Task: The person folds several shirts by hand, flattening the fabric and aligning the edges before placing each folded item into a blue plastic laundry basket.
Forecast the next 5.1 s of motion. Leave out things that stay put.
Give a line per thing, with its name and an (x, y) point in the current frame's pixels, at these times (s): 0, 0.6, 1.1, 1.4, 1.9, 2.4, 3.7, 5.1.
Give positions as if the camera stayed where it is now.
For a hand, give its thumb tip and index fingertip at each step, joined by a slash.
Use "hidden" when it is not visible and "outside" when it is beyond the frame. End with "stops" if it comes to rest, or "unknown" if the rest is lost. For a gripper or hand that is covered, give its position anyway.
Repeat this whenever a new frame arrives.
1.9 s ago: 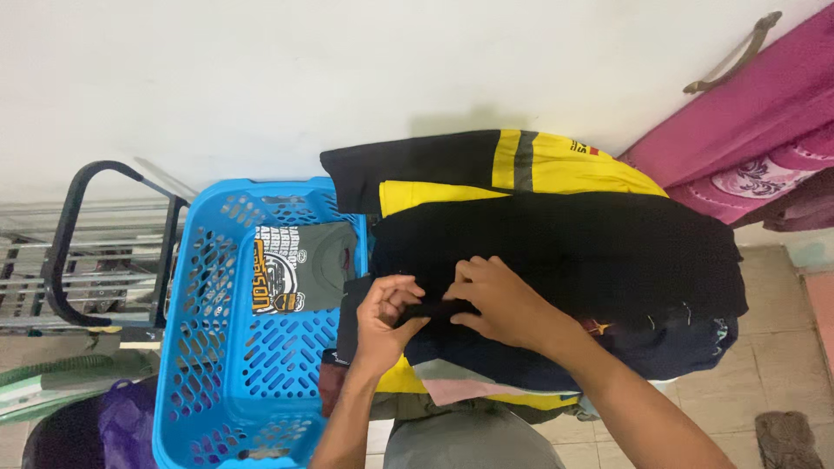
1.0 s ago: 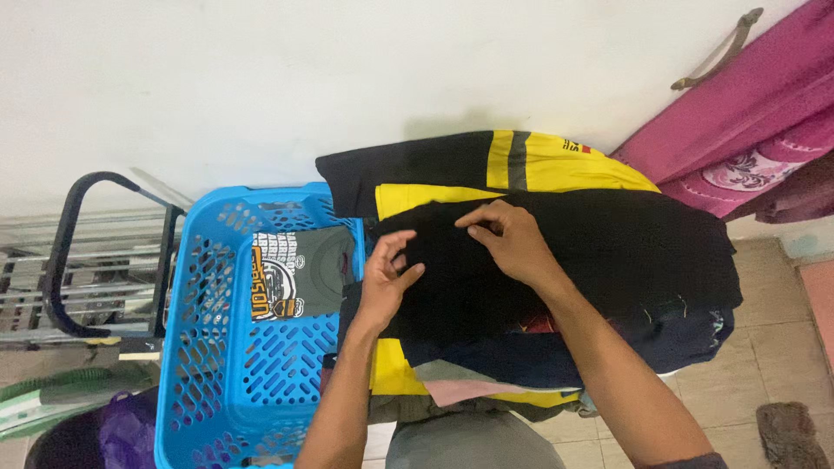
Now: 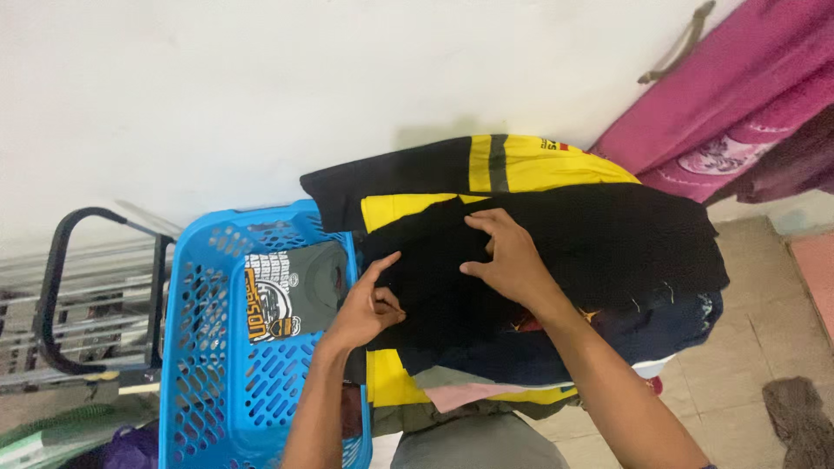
black T-shirt with spider print: (541, 255) (556, 244) (531, 247) (574, 247) (570, 254) (560, 256) (546, 256) (566, 259)
left hand: (400, 319)/(400, 255) (478, 274)/(464, 227) (682, 261)/(677, 213) (709, 291)/(720, 262) (727, 301)/(733, 281) (726, 297)/(728, 261) (694, 261)/(696, 249) (643, 281)/(626, 216)
right hand: (464, 272)/(466, 220) (556, 252)/(574, 214) (708, 225)/(688, 226) (660, 209)/(664, 217) (647, 207)/(639, 206) (654, 215)/(652, 209) (670, 194)/(651, 191) (688, 270)/(693, 257)

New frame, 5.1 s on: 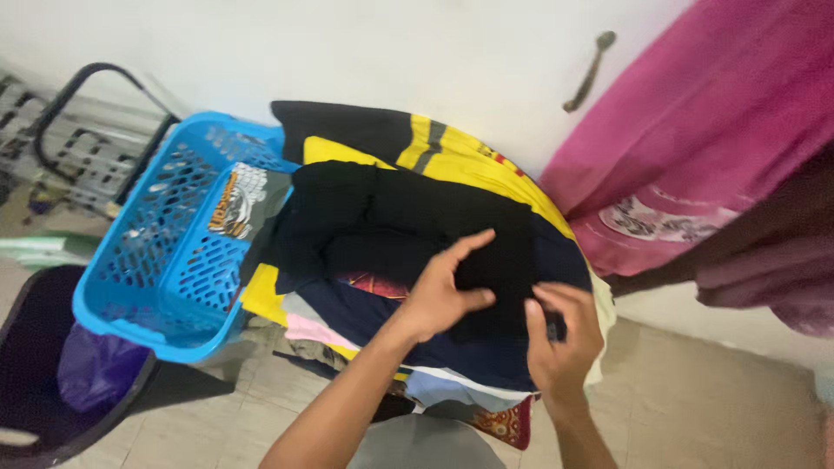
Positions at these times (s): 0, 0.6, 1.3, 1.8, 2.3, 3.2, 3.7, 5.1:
black T-shirt with spider print: (417, 241) (398, 214) (403, 190) (454, 218) (449, 237) (433, 235) (428, 234) (422, 230)
left hand: (484, 296)/(491, 229) (505, 245)/(506, 151) (314, 150)/(339, 34) (369, 214)/(397, 115) (357, 241)/(375, 165) (345, 261)/(338, 240) (316, 241)/(313, 238) (414, 235)/(422, 193)
right hand: (526, 303)/(534, 292) (383, 306)/(392, 283) (475, 231)/(496, 211) (518, 261)/(539, 234) (489, 296)/(516, 254) (470, 292)/(472, 271) (474, 290)/(478, 267) (430, 211)/(453, 182)

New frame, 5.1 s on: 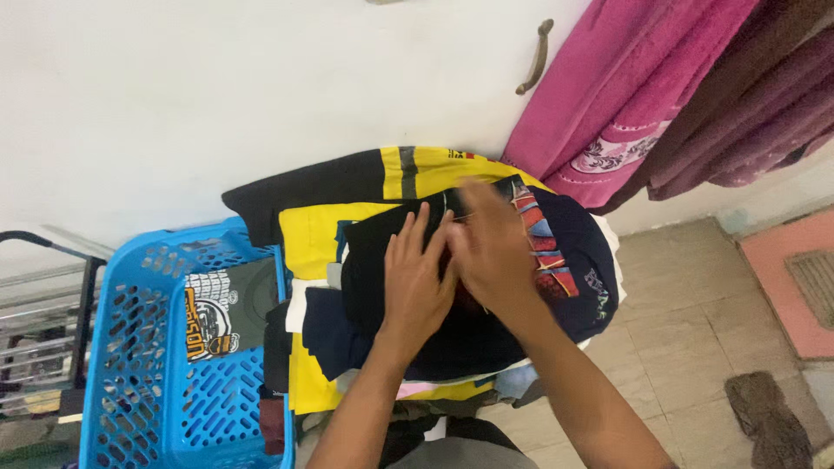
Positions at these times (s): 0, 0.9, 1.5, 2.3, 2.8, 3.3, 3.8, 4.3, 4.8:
black T-shirt with spider print: (456, 250) (452, 252) (467, 242) (389, 267) (386, 272) (401, 273) (377, 281) outside (220, 454)
left hand: (450, 259)/(438, 218) (451, 257)/(423, 207) (457, 264)/(430, 221) (371, 273)/(330, 222) (377, 308)/(335, 256) (421, 285)/(390, 242) (366, 313)/(344, 283) (240, 445)/(264, 399) (173, 449)/(203, 405)
right hand: (455, 230)/(464, 195) (505, 225)/(538, 196) (506, 203)/(506, 182) (376, 249)/(375, 218) (373, 260)/(369, 226) (439, 243)/(459, 223) (388, 258)/(413, 237) outside (290, 420)/(309, 396)

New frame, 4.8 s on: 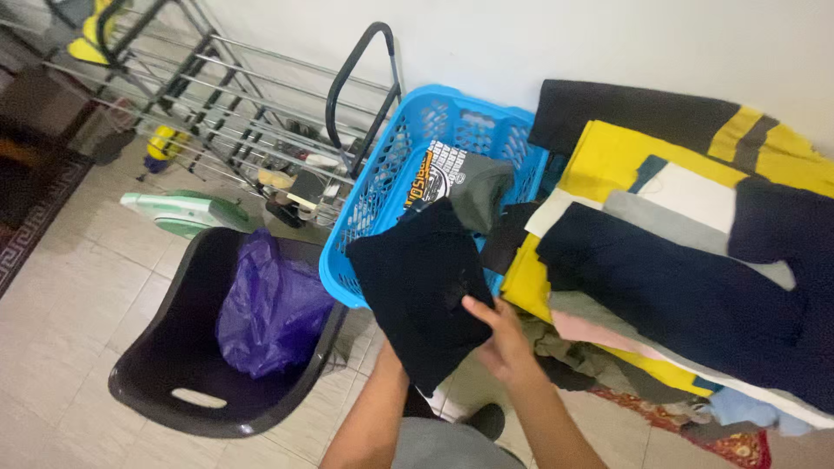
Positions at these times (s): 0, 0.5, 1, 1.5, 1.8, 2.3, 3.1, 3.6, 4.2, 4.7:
black T-shirt with spider print: (420, 293) (421, 253) (416, 251) stops
olive green printed T-shirt: (459, 186) (459, 186) (459, 186) (459, 186) (459, 186) (452, 194) (386, 204) (414, 225) (443, 190) (740, 235)
left hand: (416, 264)/(443, 246) (398, 261)/(393, 244) (394, 251)/(382, 248) (428, 258)/(424, 229) (428, 265)/(425, 232) (424, 277)/(424, 243) (373, 201)/(412, 197) (369, 213)/(409, 215) (395, 198)/(423, 202) (602, 248)/(634, 225)
right hand: (469, 304)/(481, 297) (442, 247)/(453, 239) (447, 253)/(469, 252) (454, 251)/(469, 241) (466, 210)/(505, 207) (462, 206)/(491, 215) (452, 193)/(483, 177) (458, 226)/(457, 221) (510, 198)/(516, 186) (820, 256)/(808, 238)

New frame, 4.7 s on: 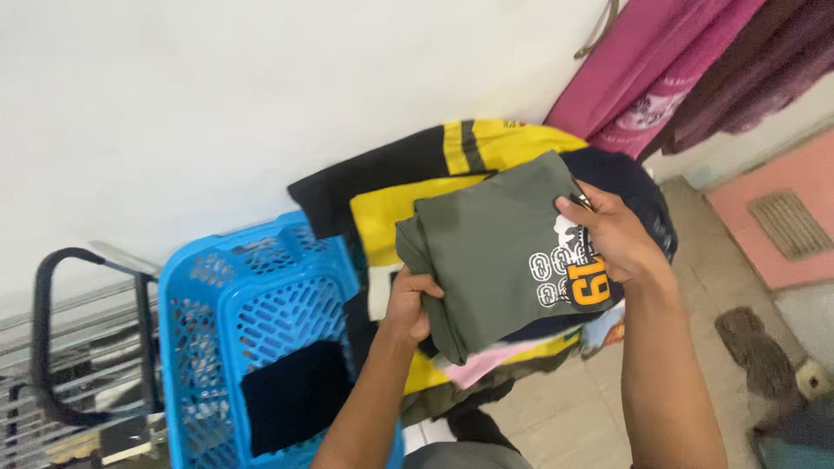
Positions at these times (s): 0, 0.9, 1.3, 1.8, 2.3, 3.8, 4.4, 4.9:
olive green printed T-shirt: (506, 254) (522, 222) (551, 182) (516, 215) (541, 203) (529, 179) (511, 203) (515, 200)
left hand: (437, 288)/(445, 248) (460, 261)/(463, 224) (386, 237)/(396, 217) (390, 248)/(379, 232) (560, 183)/(513, 169) (489, 229)/(466, 144) (443, 279)/(414, 209) (474, 226)/(448, 185)
right hand: (559, 204)/(545, 191) (496, 246)/(487, 206) (666, 143)/(645, 111) (622, 182)/(613, 163) (609, 183)/(608, 173) (541, 201)/(537, 173) (541, 221)/(536, 185) (495, 258)/(491, 225)

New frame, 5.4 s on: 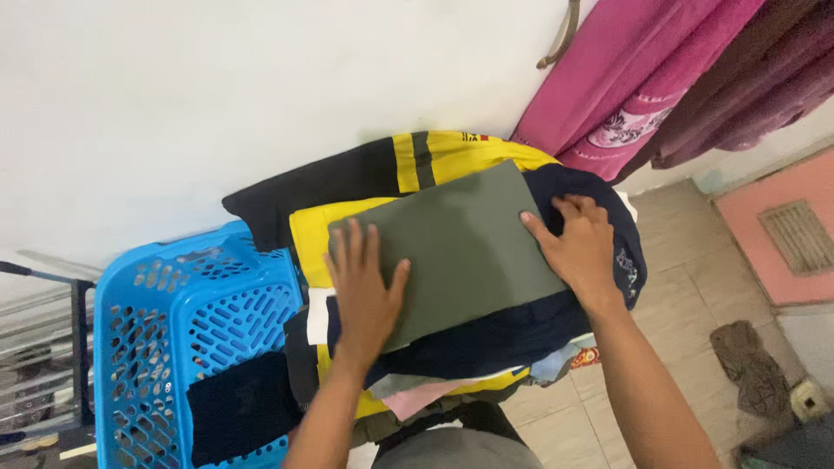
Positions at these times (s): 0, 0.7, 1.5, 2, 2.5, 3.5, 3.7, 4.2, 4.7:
olive green printed T-shirt: (446, 258) (398, 269) (404, 264) (402, 271) (266, 429) (276, 310) (271, 305) (262, 304) (284, 311)
left hand: (410, 264)/(370, 226) (342, 254)/(380, 230) (401, 280)/(374, 245) (412, 301)/(370, 267) (244, 400)/(254, 350) (253, 336)/(249, 329) (254, 329)/(236, 321) (266, 317)/(238, 300) (279, 331)/(254, 301)
right hand: (525, 217)/(555, 198) (372, 247)/(392, 233) (387, 261)/(366, 226) (400, 251)/(426, 226) outside (293, 291)/(310, 280) (291, 279)/(318, 260) (283, 298)/(294, 269) (307, 316)/(321, 292)

